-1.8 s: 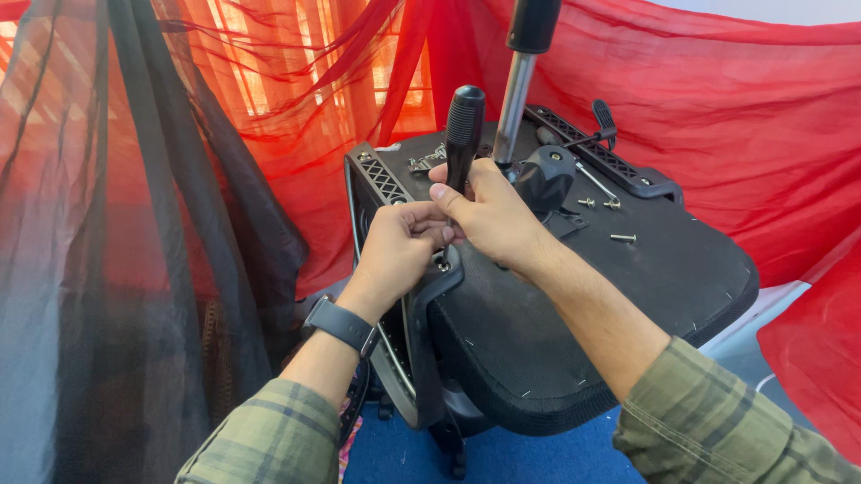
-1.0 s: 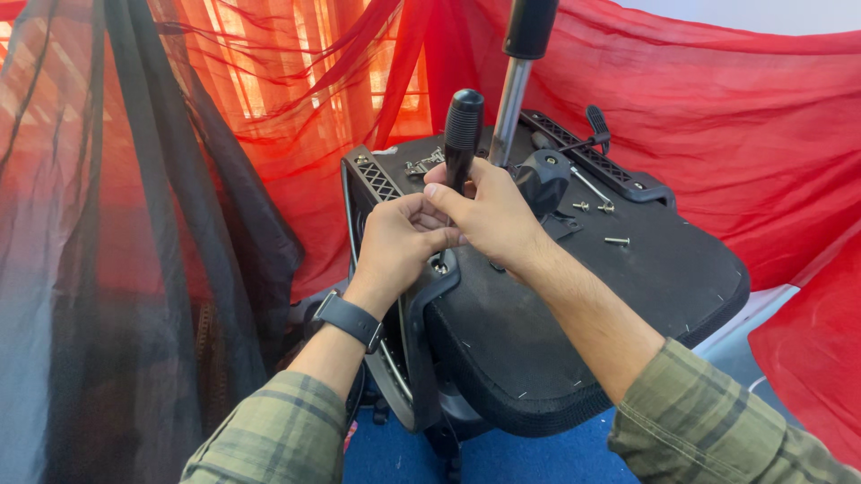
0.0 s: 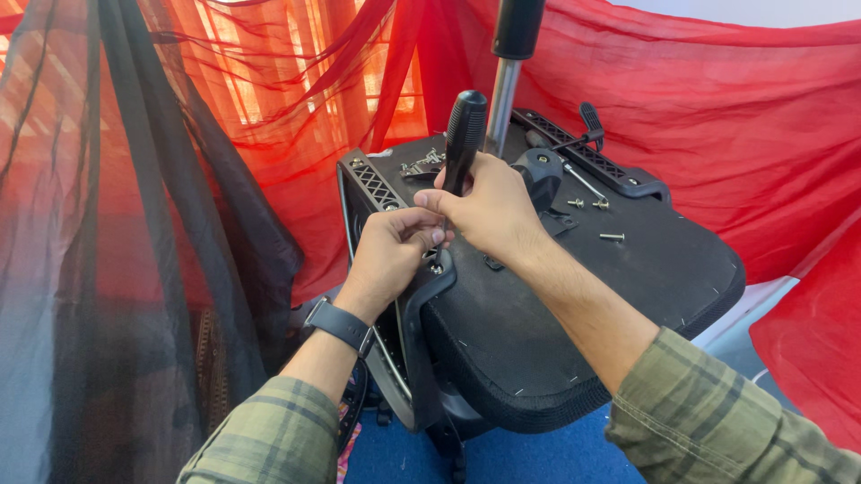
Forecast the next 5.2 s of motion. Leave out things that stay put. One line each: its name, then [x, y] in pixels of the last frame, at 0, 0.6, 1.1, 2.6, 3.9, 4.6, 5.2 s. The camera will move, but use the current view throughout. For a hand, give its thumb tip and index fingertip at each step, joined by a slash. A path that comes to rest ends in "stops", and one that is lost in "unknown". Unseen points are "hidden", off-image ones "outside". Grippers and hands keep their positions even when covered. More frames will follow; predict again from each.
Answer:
black-handled screwdriver: [457, 161] [444, 162] [436, 160] [434, 157] [444, 153] [436, 156] [438, 158]
left hand: [441, 231]/[451, 220] [447, 237]/[449, 212] [456, 238]/[447, 205] [456, 243]/[453, 220] [449, 233]/[460, 224] [443, 232]/[460, 223] [448, 239]/[448, 230]
right hand: [428, 200]/[447, 195] [422, 195]/[421, 162] [415, 199]/[411, 197] [411, 184]/[411, 186] [415, 181]/[416, 181] [412, 193]/[414, 182] [427, 197]/[422, 178]

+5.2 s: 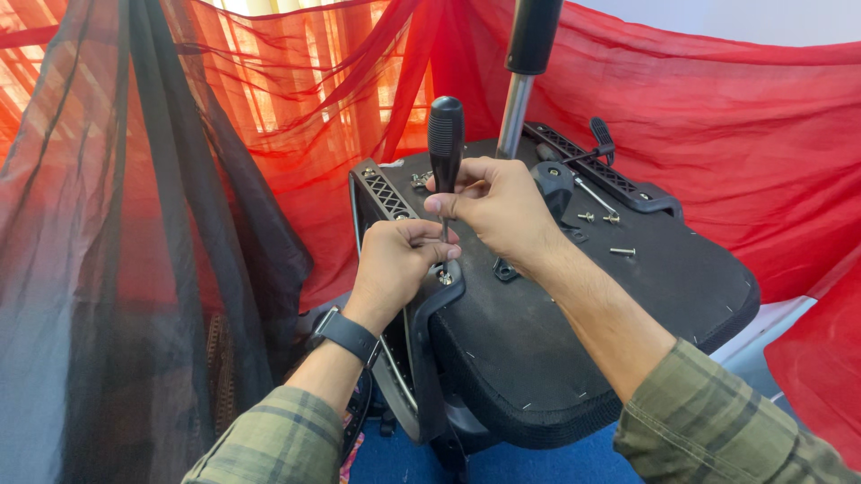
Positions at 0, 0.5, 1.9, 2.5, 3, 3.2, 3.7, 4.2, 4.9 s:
black-handled screwdriver: [445, 168] [448, 172] [533, 177] [502, 178] [507, 172] [516, 168] [520, 169] [520, 171] [493, 166]
black office chair seat with armrests: [560, 281] [560, 281] [560, 281] [561, 277] [558, 266] [553, 259] [544, 251] [533, 247] [536, 248]
silver bolt: [444, 276] [441, 274] [495, 228] stops
left hand: [453, 247]/[453, 238] [470, 257]/[446, 239] [465, 242]/[438, 216] [414, 249]/[399, 268] [439, 268]/[437, 289] [458, 275]/[466, 308] [505, 295]/[488, 330] [426, 240]/[437, 259] [436, 245]/[449, 258]
right hand: [433, 206]/[429, 187] [423, 208]/[425, 188] [522, 185]/[515, 170] [488, 190]/[489, 171] [495, 178]/[495, 157] [501, 170]/[502, 155] [504, 172]/[504, 156] [508, 172]/[519, 147] [480, 173]/[491, 147]

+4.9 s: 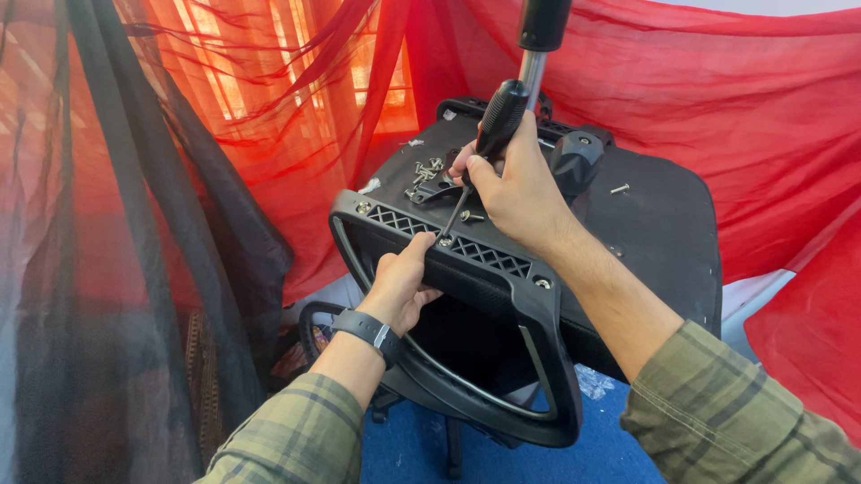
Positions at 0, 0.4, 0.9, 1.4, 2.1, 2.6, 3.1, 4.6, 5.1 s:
right hand: [474, 158]/[484, 130] [477, 157]/[505, 101] [478, 150]/[519, 64] [474, 153]/[509, 72] [463, 128]/[501, 79] [474, 124]/[504, 76] [450, 142]/[484, 85] [452, 110]/[480, 97] [462, 130]/[458, 104]

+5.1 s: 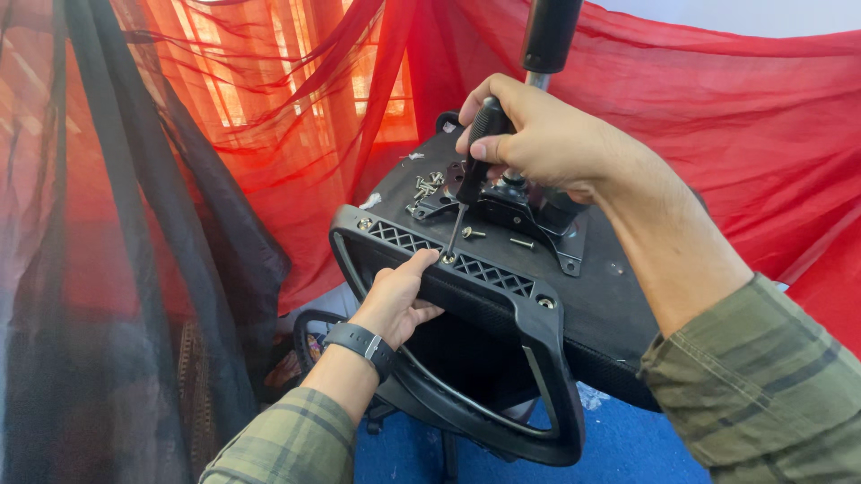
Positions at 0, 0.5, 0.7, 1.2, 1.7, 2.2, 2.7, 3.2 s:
left hand: [433, 251]/[440, 264] [435, 251]/[422, 285] [436, 259]/[416, 290] [462, 228]/[474, 224] [462, 230]/[467, 223] [465, 228]/[463, 221] [465, 228]/[459, 220] [466, 224]/[450, 219]
right hand: [465, 147]/[461, 121] [459, 139]/[474, 124] [470, 151]/[462, 134] [451, 120]/[508, 105] [477, 149]/[466, 128] [460, 154]/[461, 131] [460, 141]/[479, 112] [450, 135]/[476, 96]

